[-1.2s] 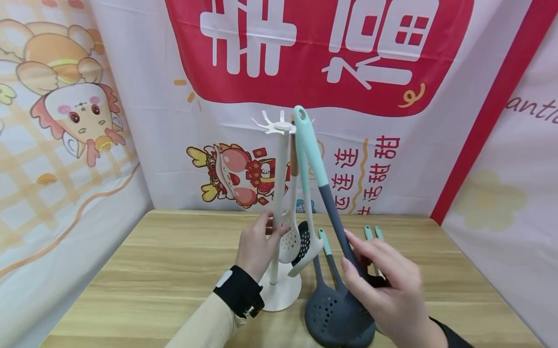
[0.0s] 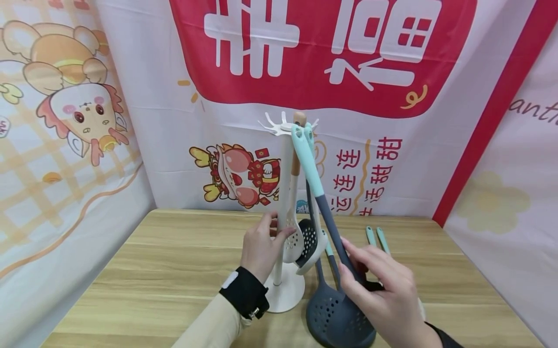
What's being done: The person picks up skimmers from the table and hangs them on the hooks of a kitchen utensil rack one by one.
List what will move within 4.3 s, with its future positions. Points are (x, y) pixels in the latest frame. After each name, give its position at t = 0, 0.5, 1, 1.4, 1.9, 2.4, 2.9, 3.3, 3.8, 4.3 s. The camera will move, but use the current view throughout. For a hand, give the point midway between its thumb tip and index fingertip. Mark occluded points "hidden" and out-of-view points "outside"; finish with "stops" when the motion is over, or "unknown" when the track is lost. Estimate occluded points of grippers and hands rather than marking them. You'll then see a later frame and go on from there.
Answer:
dark gray skimmer with mint handle: (333, 233) (329, 232) (319, 224) (312, 221) (306, 218) stops
white skimmer with mint handle: (385, 246) (385, 246) (385, 246) (385, 246) (385, 246) (385, 246) (385, 246) (385, 246) (395, 264) (396, 266)
right hand: (335, 255) (328, 256) (317, 249) (313, 252) (312, 260) (329, 250) (361, 240) (384, 249) (392, 266) (391, 272)

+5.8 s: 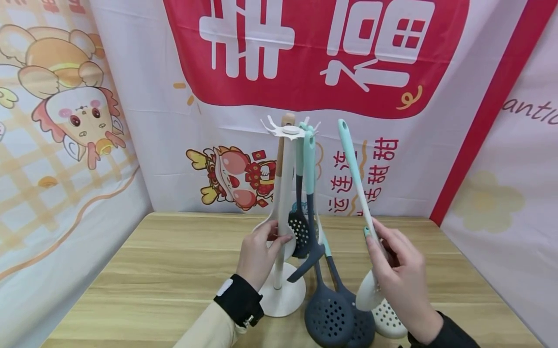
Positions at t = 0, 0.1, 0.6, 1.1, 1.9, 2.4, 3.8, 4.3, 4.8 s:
white skimmer with mint handle: (368, 218) (365, 216) (347, 223) (346, 227) (339, 234) (330, 234) (311, 227) stops
right hand: (364, 229) (362, 232) (350, 245) (349, 247) (345, 255) (330, 257) (315, 263) (350, 251) (369, 265)

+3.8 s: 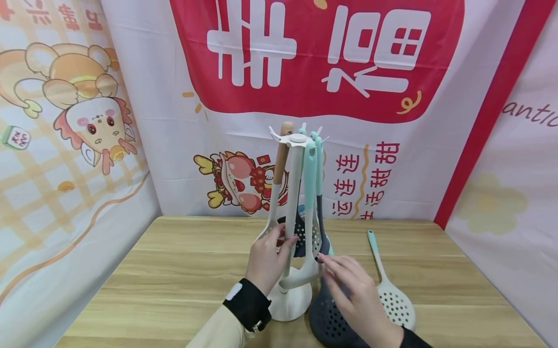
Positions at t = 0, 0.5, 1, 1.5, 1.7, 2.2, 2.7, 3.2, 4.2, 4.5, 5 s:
white skimmer with mint handle: (381, 269) (381, 269) (381, 269) (381, 269) (384, 268) (387, 259) (371, 233) (361, 229) (345, 234) (344, 235) (342, 238)
right hand: (317, 262) (353, 252) (372, 267) (379, 274) (382, 272) (383, 257) (369, 239) (361, 249) (346, 255) (346, 257) (343, 259)

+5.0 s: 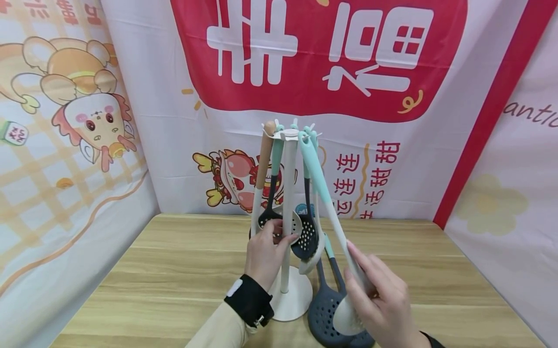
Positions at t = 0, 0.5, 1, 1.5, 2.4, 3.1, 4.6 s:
white skimmer with mint handle: (342, 237) (337, 237) (324, 231) (317, 223) (306, 219) stops
right hand: (343, 259) (338, 259) (326, 255) (320, 256) (328, 256) (328, 276) (324, 283)

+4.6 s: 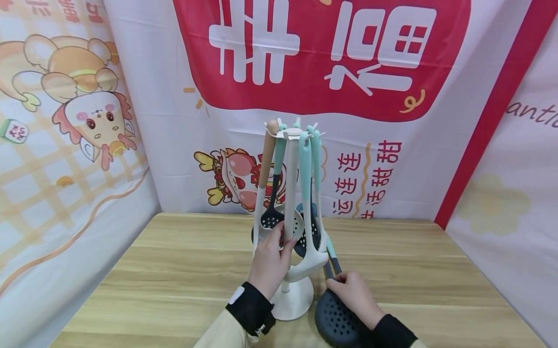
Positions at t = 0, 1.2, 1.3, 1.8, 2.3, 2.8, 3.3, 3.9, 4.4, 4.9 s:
dark gray skimmer with mint handle: (329, 273) (346, 226) (340, 226) (329, 230) (321, 232) (318, 235) (315, 239) (308, 237) (305, 228) (305, 222)
right hand: (325, 282) (340, 257) (337, 262) (329, 270) (321, 272) (319, 271) (315, 273) (305, 274) (301, 269) (305, 262)

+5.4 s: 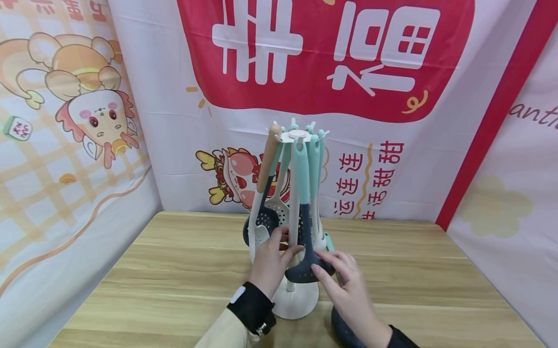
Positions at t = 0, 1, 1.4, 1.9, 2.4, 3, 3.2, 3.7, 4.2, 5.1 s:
dark gray skimmer with mint handle: (330, 246) (330, 246) (330, 246) (330, 246) (337, 271) (338, 269) (343, 267) (349, 241) (352, 232) (327, 231)
right hand: (311, 257) (339, 260) (342, 272) (340, 279) (337, 284) (339, 282) (341, 275) (346, 250) (346, 249) (327, 261)

